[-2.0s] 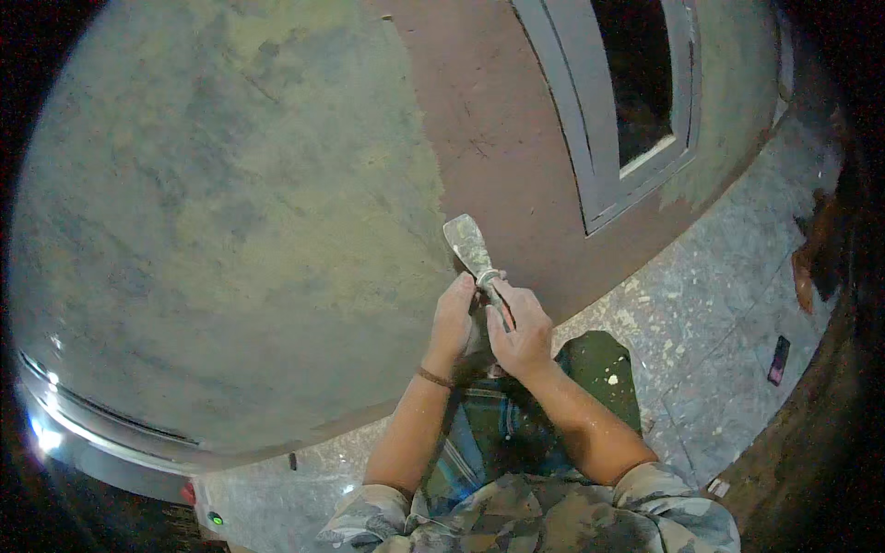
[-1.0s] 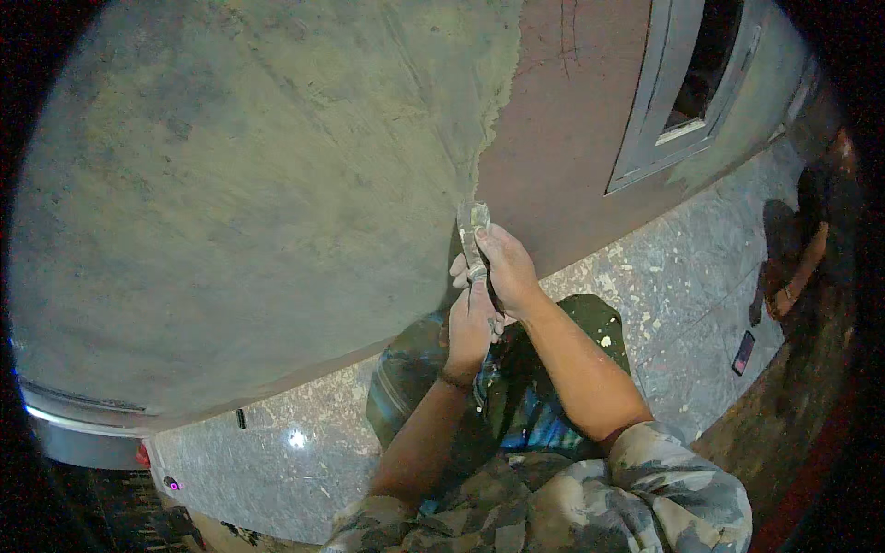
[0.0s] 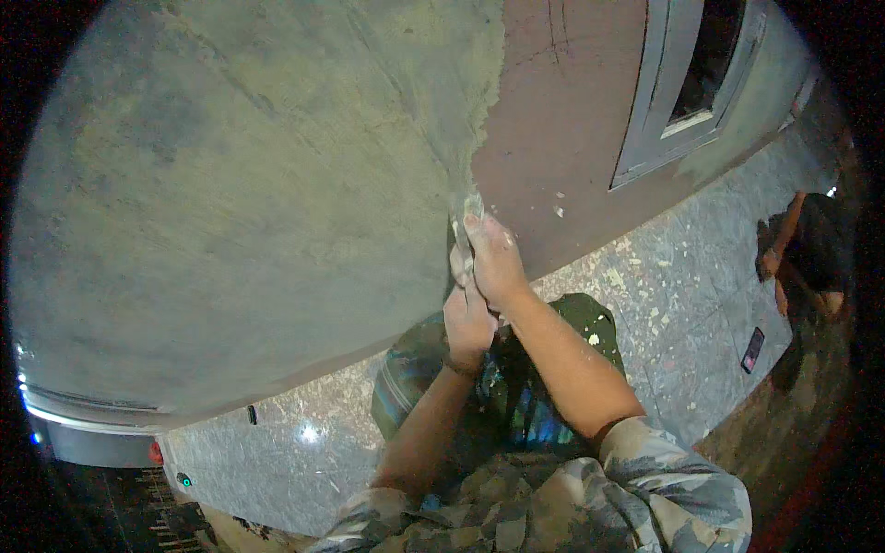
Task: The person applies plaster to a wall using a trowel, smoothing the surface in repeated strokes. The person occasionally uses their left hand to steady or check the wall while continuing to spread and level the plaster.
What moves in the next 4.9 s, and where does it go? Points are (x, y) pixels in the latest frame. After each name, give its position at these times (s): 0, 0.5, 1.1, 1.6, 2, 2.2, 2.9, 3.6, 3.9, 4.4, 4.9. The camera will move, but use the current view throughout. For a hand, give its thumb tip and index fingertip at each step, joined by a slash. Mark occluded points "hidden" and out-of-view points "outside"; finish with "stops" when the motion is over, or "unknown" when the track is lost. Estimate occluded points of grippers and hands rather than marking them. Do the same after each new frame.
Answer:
metal putty knife: (470, 249) (471, 232) (473, 222) (466, 229) (463, 255) (424, 270) (401, 241) (440, 229) (450, 218) (493, 241) (501, 231)
left hand: (475, 278)/(481, 275) (481, 264)/(482, 256) (481, 254)/(486, 255) (483, 269)/(490, 274) (456, 278)/(473, 275) (414, 265)/(428, 256) (340, 209)/(357, 201) (401, 196)/(421, 197) (447, 208)/(458, 198) (490, 227)/(512, 232) (500, 210)/(518, 220)
right hand: (468, 216)/(458, 237) (470, 197)/(459, 221) (474, 184)/(457, 205) (468, 198)/(459, 221) (453, 245)/(451, 252) (423, 275)/(429, 267) (430, 268)/(439, 247) (463, 262)/(473, 235) (469, 253)/(479, 239) (496, 284)/(485, 280) (513, 271)/(494, 285)

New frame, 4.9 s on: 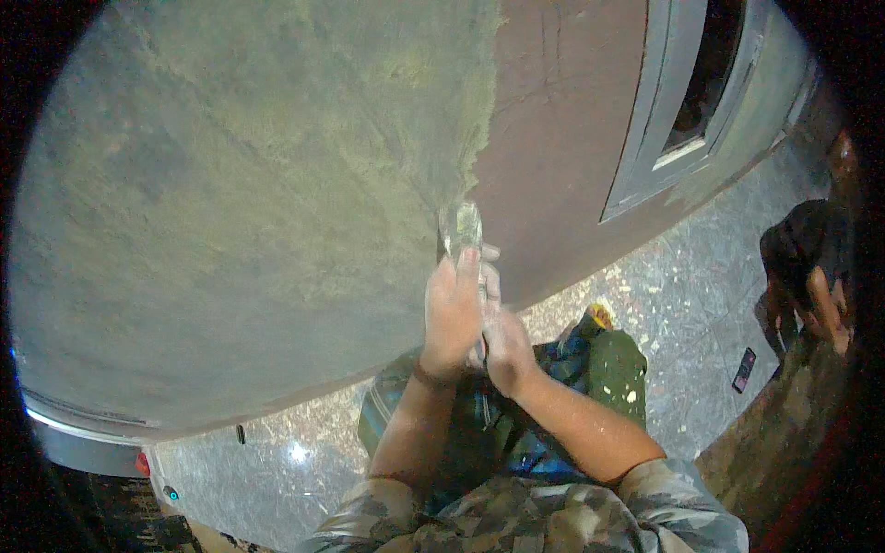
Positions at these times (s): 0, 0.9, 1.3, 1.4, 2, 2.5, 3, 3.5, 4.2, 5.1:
metal putty knife: (470, 263) (473, 249) (479, 227) (477, 240) (465, 260) (469, 277) (485, 237) (492, 245) (480, 267) (480, 249)
left hand: (468, 242)/(488, 251) (473, 222)/(498, 234) (479, 205)/(502, 222) (480, 200)/(503, 216) (464, 242)/(481, 250) (475, 253)/(486, 262) (489, 217)/(505, 231) (493, 202)/(511, 220) (481, 234)/(503, 250) (487, 229)/(492, 241)
right hand: (481, 302)/(464, 314) (490, 280)/(466, 297) (484, 274)/(466, 292) (484, 267)/(466, 290) (480, 297)/(457, 305) (484, 294)/(463, 277) (489, 284)/(468, 294) (504, 265)/(487, 295) (492, 283)/(468, 296) (485, 288)/(471, 300)

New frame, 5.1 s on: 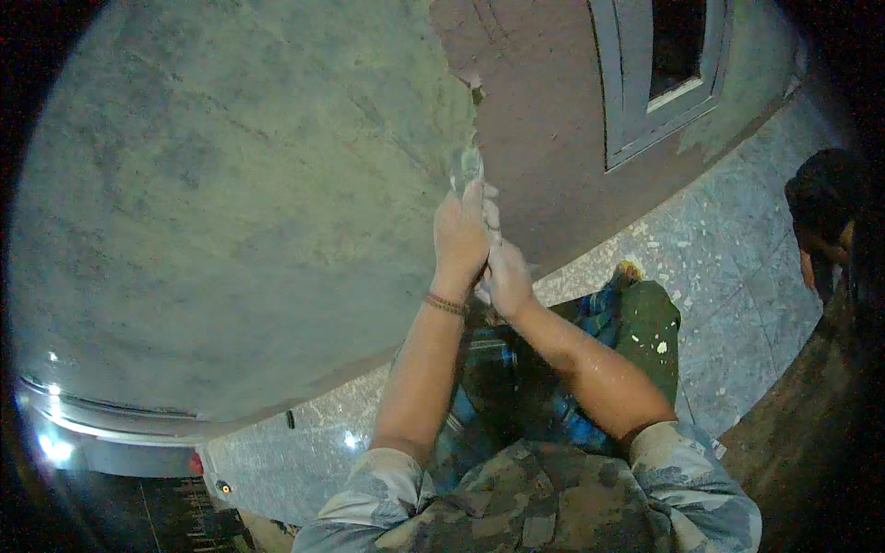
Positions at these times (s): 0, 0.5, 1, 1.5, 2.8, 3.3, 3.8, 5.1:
metal putty knife: (477, 209) (472, 254) (476, 229) (478, 227) (484, 212) (483, 196) (484, 170) (472, 116)
left hand: (477, 187)/(487, 199) (468, 225)/(482, 239) (472, 220)/(480, 230) (475, 194)/(491, 207) (479, 184)/(497, 201) (483, 170)/(498, 187) (477, 133)/(501, 149) (461, 83)/(494, 99)
right hand: (487, 246)/(477, 259) (477, 274)/(462, 276) (477, 264)/(464, 265) (488, 245)/(469, 237) (496, 237)/(472, 247) (497, 224)/(479, 248) (506, 187)/(490, 230) (499, 152)/(488, 194)

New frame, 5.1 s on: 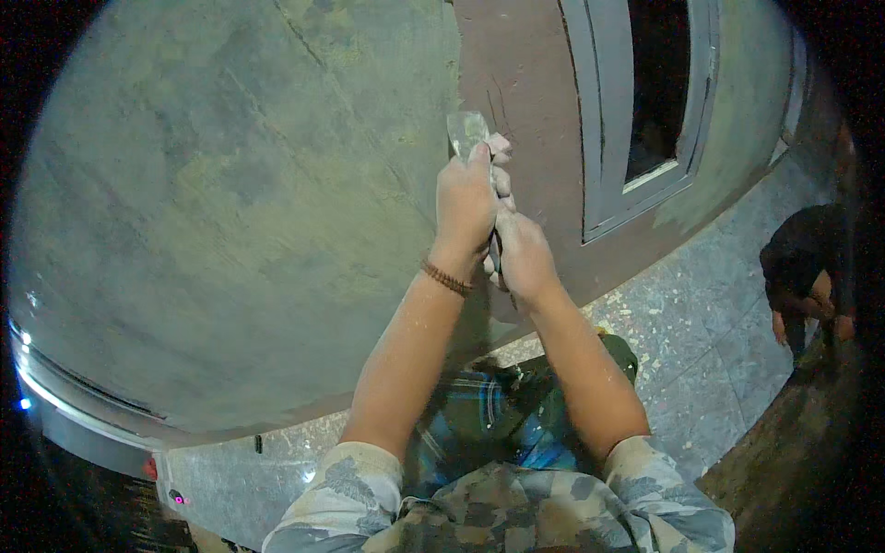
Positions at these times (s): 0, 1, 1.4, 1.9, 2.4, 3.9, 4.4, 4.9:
metal putty knife: (484, 181) (480, 148) (479, 157) (482, 151) (485, 187) (478, 172) (482, 138) (483, 99)
left hand: (480, 155)/(501, 170) (469, 111)/(496, 127) (475, 123)/(496, 139) (479, 121)/(502, 139) (478, 145)/(503, 164) (396, 92)/(367, 34) stops
right hand: (500, 211)/(487, 243) (496, 170)/(481, 211) (495, 182)/(477, 215) (503, 174)/(483, 206) (487, 225)/(503, 197) (482, 203)/(495, 175) (493, 179)/(503, 156) (493, 147)/(502, 121)

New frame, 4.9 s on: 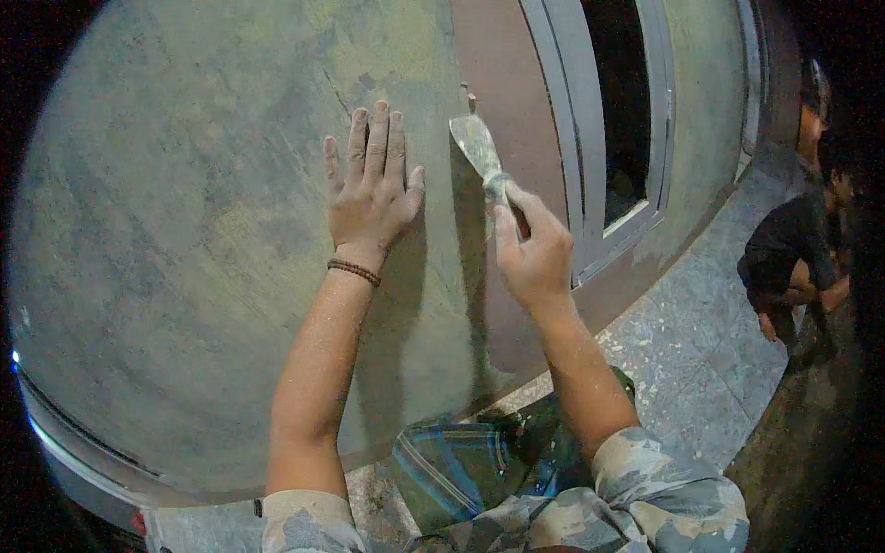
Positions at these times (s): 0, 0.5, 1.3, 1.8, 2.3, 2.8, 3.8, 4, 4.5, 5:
metal putty knife: (492, 176) (488, 136) (492, 169) (492, 124) (489, 87) (487, 59) outside (491, 28) outside outside
right hand: (503, 217)/(509, 194) (504, 180)/(507, 159) (502, 188)/(507, 167) (508, 136)/(509, 122) (506, 104)/(508, 97) (505, 83)/(509, 73) outside (507, 35)/(511, 32) outside outside

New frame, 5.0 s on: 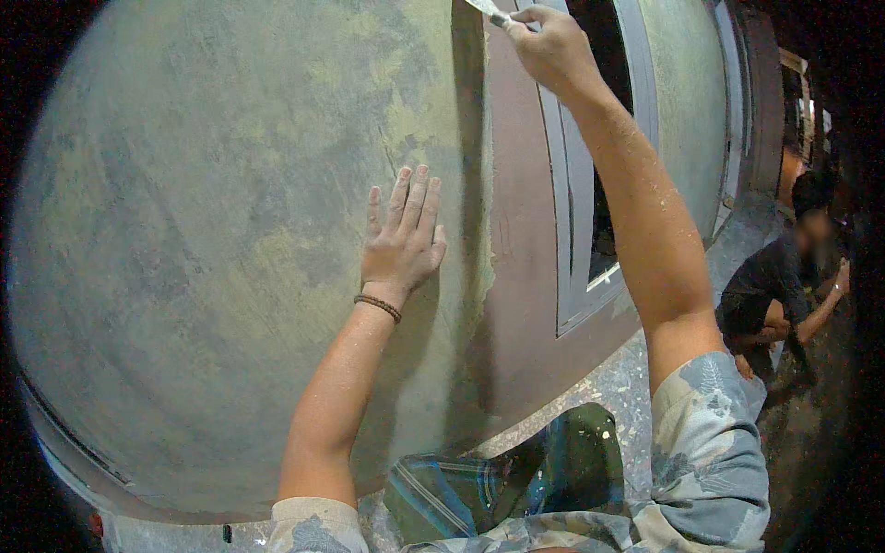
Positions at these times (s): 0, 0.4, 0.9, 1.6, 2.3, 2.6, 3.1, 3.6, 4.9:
metal putty knife: (496, 15) (506, 21) (509, 23) (499, 26) (505, 286) (497, 281) (495, 303) (486, 334) (498, 288)
right hand: (511, 29)/(514, 23) (521, 34)/(527, 29) (522, 24)/(528, 27) (512, 25)/(517, 20) (515, 310)/(516, 291) (504, 321)/(508, 302) (500, 328)/(506, 310) (491, 351)/(498, 334) (500, 322)/(507, 305)

